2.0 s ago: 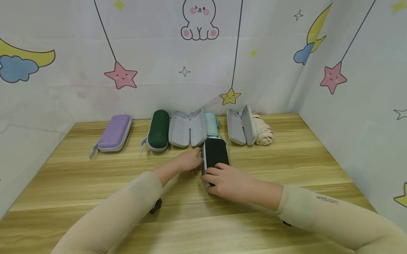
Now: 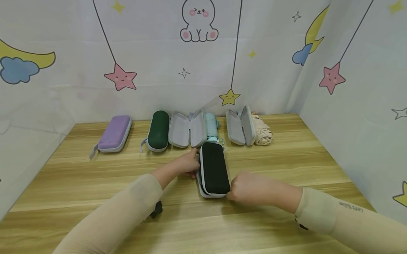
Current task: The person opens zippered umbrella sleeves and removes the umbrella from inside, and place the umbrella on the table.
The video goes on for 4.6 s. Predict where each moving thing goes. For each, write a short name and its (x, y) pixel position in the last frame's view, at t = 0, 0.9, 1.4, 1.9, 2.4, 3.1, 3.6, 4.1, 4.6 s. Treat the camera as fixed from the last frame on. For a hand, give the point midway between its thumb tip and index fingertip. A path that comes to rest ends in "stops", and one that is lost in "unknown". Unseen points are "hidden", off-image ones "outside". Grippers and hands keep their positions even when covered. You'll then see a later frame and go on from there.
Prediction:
black zippered umbrella case: (214, 170) (212, 172) (212, 173) (212, 173) (212, 173) (213, 174) (214, 173) (219, 173) (228, 175)
left hand: (196, 159) (194, 160) (194, 161) (194, 162) (195, 162) (193, 170) (196, 168) (199, 166) (197, 175)
right hand: (232, 196) (227, 191) (229, 182) (228, 172) (226, 162) (222, 164) (208, 181) (212, 187) (218, 177)

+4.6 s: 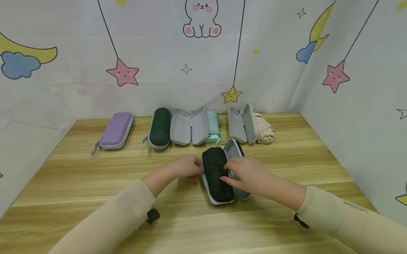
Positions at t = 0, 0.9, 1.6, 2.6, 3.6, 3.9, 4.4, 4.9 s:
black zippered umbrella case: (230, 173) (241, 176) (243, 174) (228, 177) (228, 176) (228, 175) (230, 175) (233, 176)
black folded umbrella: (218, 174) (228, 181) (229, 178) (253, 157) (255, 167) (256, 167) (255, 165) (255, 163)
left hand: (199, 173) (210, 186) (213, 181) (204, 169) (206, 165) stops
right hand: (219, 175) (220, 173) (221, 169) (246, 148) (247, 157) (250, 158) (243, 182) (247, 180)

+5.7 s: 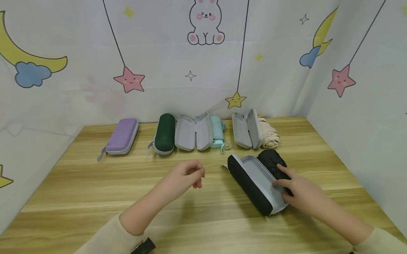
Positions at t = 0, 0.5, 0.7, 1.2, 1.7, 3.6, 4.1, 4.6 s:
black zippered umbrella case: (258, 184) (276, 182) (283, 181) (300, 174) (310, 166) hidden (297, 127) (287, 130)
black folded umbrella: (277, 169) (295, 167) (299, 167) (318, 163) (328, 160) hidden (314, 123) (317, 128)
left hand: (201, 173) (203, 178) (205, 179) (212, 179) (217, 172) (221, 170) stops
right hand: (272, 188) (289, 186) (295, 184) (313, 180) (322, 175) unknown

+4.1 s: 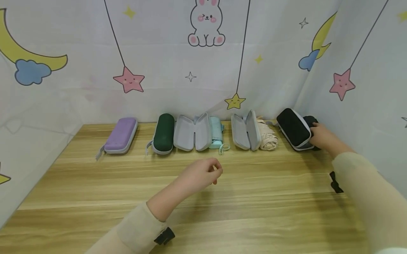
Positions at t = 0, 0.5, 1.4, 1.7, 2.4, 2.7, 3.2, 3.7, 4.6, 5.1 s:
black zippered umbrella case: (295, 129) (285, 132) (282, 130) (282, 128) (289, 131) stops
dark green zippered umbrella case: (164, 133) (164, 133) (164, 133) (164, 133) (164, 133) (164, 133) (164, 133) (161, 135) (153, 147) (150, 158)
left hand: (219, 171) (218, 171) (191, 167) (170, 152) (158, 142) (158, 141) (159, 140) (155, 145) (143, 160) (136, 170)
right hand: (304, 135) (284, 131) (279, 138) (274, 137) (229, 166) (219, 178) (206, 180) (192, 171) (182, 164) (181, 159)

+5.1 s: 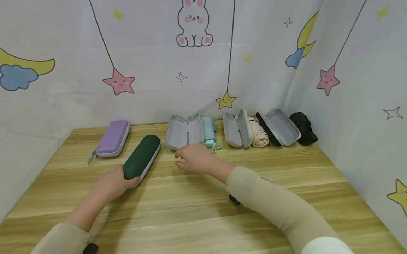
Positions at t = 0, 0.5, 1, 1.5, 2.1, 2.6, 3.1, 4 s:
dark green zippered umbrella case: (142, 160) (141, 167) (145, 176) (158, 179) (181, 174) (199, 171) (214, 166) (217, 165)
left hand: (129, 172) (126, 181) (128, 185) (141, 184) (162, 179) (179, 175) (196, 166) (200, 165)
right hand: (173, 160) (160, 155) (150, 159) (160, 158) (177, 166) (195, 164) (209, 159) (214, 158)

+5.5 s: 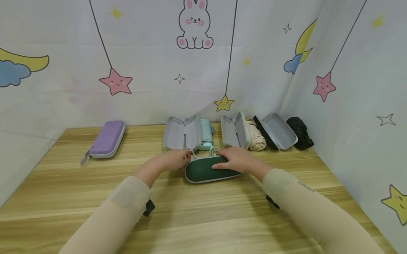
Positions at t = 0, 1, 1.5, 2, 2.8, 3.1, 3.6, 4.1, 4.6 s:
dark green zippered umbrella case: (214, 169) (214, 171) (218, 176) (222, 173) (226, 176) (227, 175) (229, 174) (229, 176) (226, 176)
left hand: (186, 160) (184, 165) (182, 171) (181, 179) (195, 186) (200, 183) (200, 181) stops
right hand: (212, 163) (212, 167) (214, 168) (218, 168) (225, 172) (224, 170) (225, 177) (235, 181) (229, 187)

